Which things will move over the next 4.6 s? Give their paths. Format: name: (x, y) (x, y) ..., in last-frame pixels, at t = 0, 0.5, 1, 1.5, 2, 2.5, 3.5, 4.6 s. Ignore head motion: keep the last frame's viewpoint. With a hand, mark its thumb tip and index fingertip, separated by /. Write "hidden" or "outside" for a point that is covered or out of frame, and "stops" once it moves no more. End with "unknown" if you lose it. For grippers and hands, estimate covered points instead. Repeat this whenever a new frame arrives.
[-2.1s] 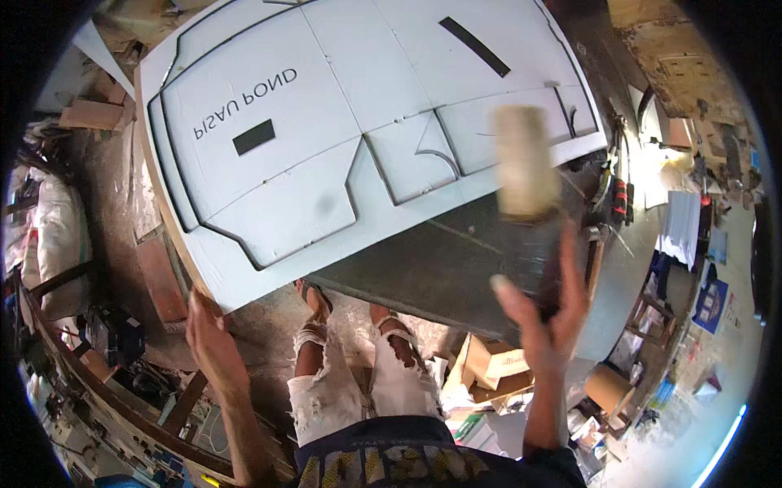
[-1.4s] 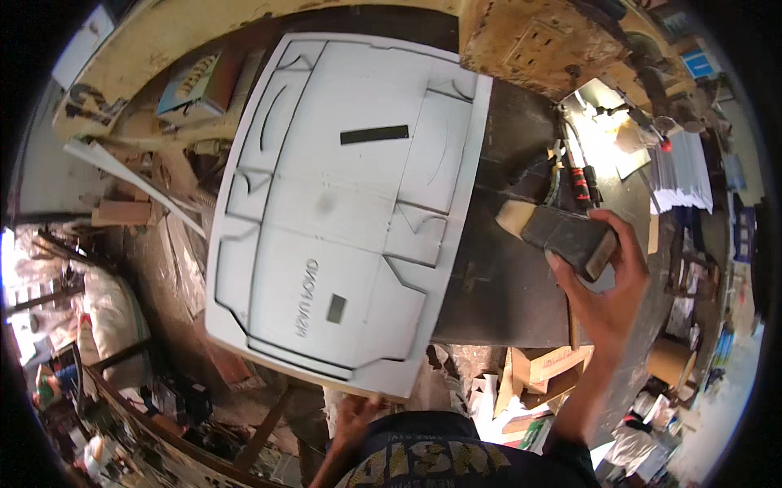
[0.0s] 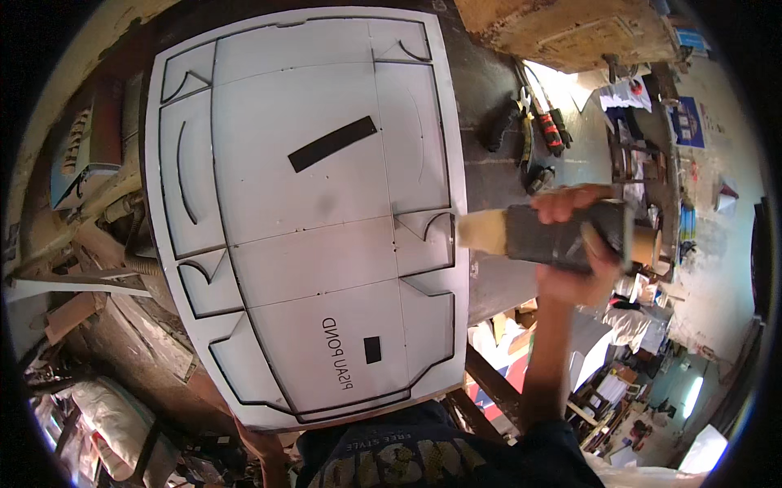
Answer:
white die-cutting board with steel rules: (305, 210) (310, 207) (305, 201) (304, 199) (304, 205) (301, 224) (267, 229) (366, 213)
tape-wrapped wooden block: (547, 234) (540, 218) (528, 233) (531, 242) (585, 293) (530, 251) (583, 221) (583, 221)
wooden-handled ball-peen hammer: (551, 209) (551, 209) (551, 209) (551, 209) (551, 209) (551, 209) (557, 216) (473, 324)
left hand: (231, 416)/(237, 398) (232, 417)/(237, 399) (231, 413)/(236, 397) (229, 419)/(233, 402) (230, 426)/(232, 410) (228, 429)/(230, 416) (231, 420)/(221, 413) (319, 238)/(359, 108)
right hand: (597, 260)/(599, 211) (584, 212)/(571, 172) (581, 238)/(569, 188) (566, 277)/(583, 226) (581, 285)/(590, 226) (602, 283)/(566, 214) (556, 236)/(566, 229) (476, 327)/(474, 308)

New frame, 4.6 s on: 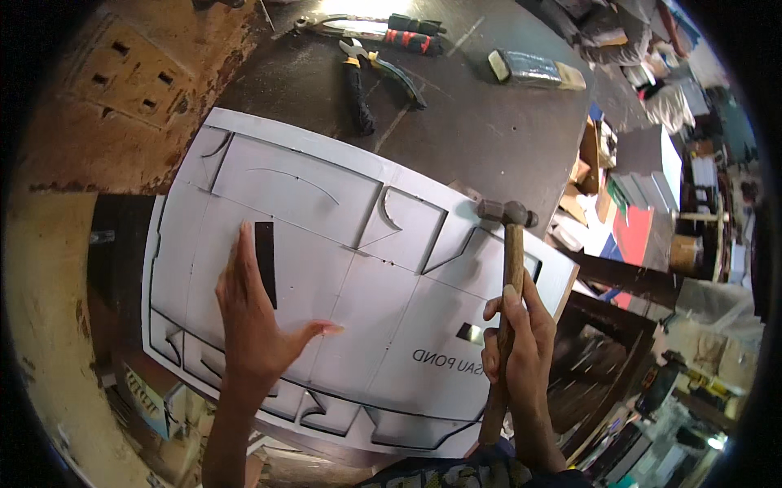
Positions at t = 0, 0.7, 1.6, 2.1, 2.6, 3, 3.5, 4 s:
white die-cutting board with steel rules: (336, 299) (336, 299) (336, 299) (336, 299) (326, 300) (328, 298) (299, 326) (299, 326)
wooden-handled ball-peen hammer: (512, 287) (505, 304) (490, 300) (491, 296) (540, 155) (533, 140) (558, 149) (558, 149)
red and black handled pincers: (385, 34) (385, 34) (385, 34) (385, 34) (385, 34) (385, 34) (420, 10) (470, 121)
medium flat black strip: (266, 264) (266, 264) (266, 264) (266, 264) (266, 264) (266, 264) (266, 264) (245, 281)
right hand: (513, 293)/(505, 265) (494, 303)/(503, 280) (485, 302)/(493, 275) (489, 296)/(493, 270) (551, 184)/(555, 147) (492, 106)/(483, 79) (439, 15)/(428, 11) (482, 86)/(448, 75)

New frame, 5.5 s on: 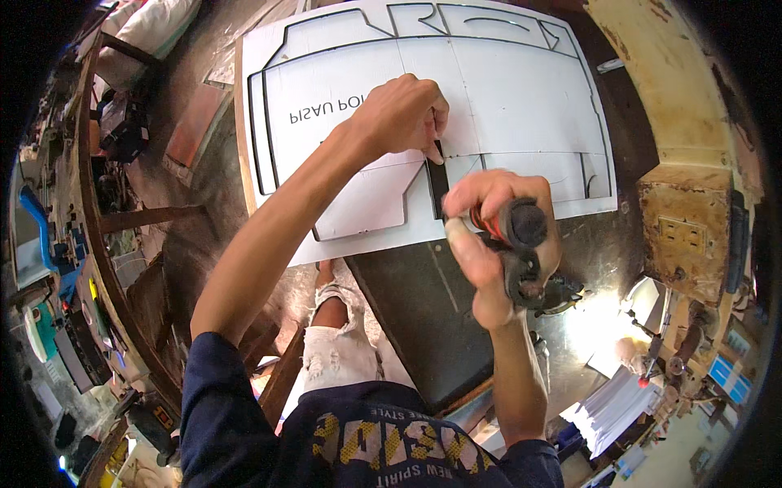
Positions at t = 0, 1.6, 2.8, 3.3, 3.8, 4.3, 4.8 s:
red and black handled pincers: (495, 226) (476, 127) (541, 231) (534, 192) (503, 135) (530, 248) (551, 265)
medium flat black strip: (437, 183) (454, 183) (470, 182) (474, 184) (482, 196) (458, 189) (460, 193)
left hand: (429, 153)/(432, 131) (453, 149)/(441, 130) (458, 147)/(447, 135) (462, 152)/(452, 139) (458, 141)/(452, 128) (446, 154)/(436, 141) (443, 157)/(433, 147)
right hand: (459, 229)/(484, 197) (462, 113)/(475, 116) (496, 219)/(510, 198) (499, 163)/(508, 158) (474, 106)/(481, 117) (510, 245)/(516, 227) (523, 266)/(540, 243)

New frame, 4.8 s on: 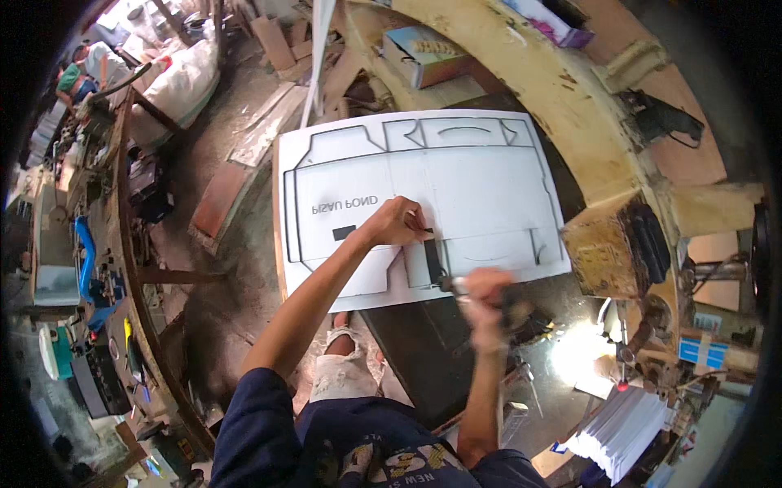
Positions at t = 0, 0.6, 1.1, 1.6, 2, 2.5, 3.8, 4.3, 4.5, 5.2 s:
white die-cutting board with steel rules: (415, 199) (415, 199) (415, 197) (396, 211) hidden hidden hidden hidden hidden hidden
red and black handled pincers: (486, 295) (532, 337) (542, 334) hidden hidden hidden hidden hidden hidden hidden
medium flat black strip: (431, 259) (413, 215) (403, 194) stops
short notched steel rule piece: hidden (460, 312) (463, 225) stops
long dark steel rule strip: hidden hidden hidden hidden hidden hidden hidden (106, 85) (85, 71) (86, 159)
small pointed metal marking blade: hidden hidden hidden hidden (236, 148) (188, 66) hidden hidden hidden hidden
left hand: (424, 234)/(417, 227) (397, 195)/(389, 194) (277, 204)/(286, 221) (320, 231)/(317, 210) (59, 229)/(55, 220) (130, 251)/(129, 260) (84, 158)/(82, 163) (77, 127)/(77, 127) (77, 84)/(81, 81) (86, 160)/(85, 163)
right hand: (474, 301)/(484, 284) (519, 351)/(549, 336) (531, 336)/(541, 323) (472, 280)/(484, 268) (231, 159)/(235, 149) (185, 74)/(185, 72) (121, 113)/(118, 119) (105, 84)/(105, 85) (88, 65)/(92, 62) (149, 75)/(157, 77)

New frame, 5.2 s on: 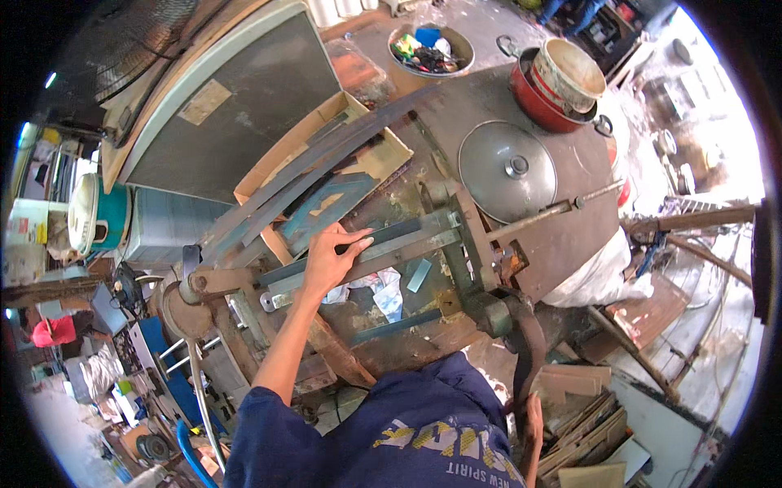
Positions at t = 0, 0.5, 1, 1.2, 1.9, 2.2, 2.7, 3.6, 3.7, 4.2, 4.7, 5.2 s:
long dark steel rule strip: (376, 237) (388, 237) (402, 234) (423, 230) (425, 228) (425, 233) (521, 384) outside outside outside outside outside
left hand: (369, 245)/(368, 228) (369, 246)/(366, 229) (392, 244)/(403, 221) (411, 242)/(426, 225) (406, 242)/(430, 227) (404, 234)/(416, 221) (527, 384)/(528, 387) outside outside outside outside outside
right hand: (531, 390)/(520, 398) (546, 418)/(536, 434) (570, 447)/(567, 451) (581, 454)/(583, 459) (573, 458)/(581, 466) (517, 396)/(512, 403) (547, 432)/(586, 411) outside outside outside outside outside

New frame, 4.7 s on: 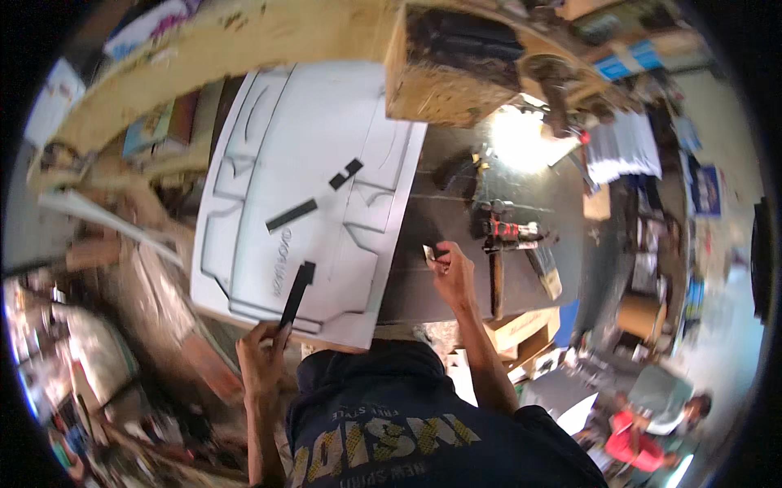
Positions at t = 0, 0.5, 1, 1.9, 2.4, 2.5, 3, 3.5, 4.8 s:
long dark steel rule strip: (291, 307) (380, 267) (384, 255) (386, 254) (385, 253) (385, 253) (386, 254) (388, 252) (385, 261)
small pointed metal marking blade: (430, 254) (421, 196) (414, 205) (415, 205) (414, 205) (414, 205) (404, 220) (399, 216) (421, 200)
left hand: (288, 327)/(287, 324) (379, 271)/(377, 257) (376, 274)/(377, 255) (377, 274)/(377, 254) (378, 266)/(379, 252) (377, 267)/(378, 253) (378, 267)/(378, 250) (379, 265)/(379, 250) (371, 314)/(368, 326)
right hand: (435, 259)/(440, 249) (424, 201)/(423, 195) (419, 203)/(416, 199) (421, 203)/(417, 198) (421, 204)/(417, 199) (420, 204)/(416, 199) (406, 214)/(405, 212) (399, 213)/(398, 216) (402, 202)/(401, 192)

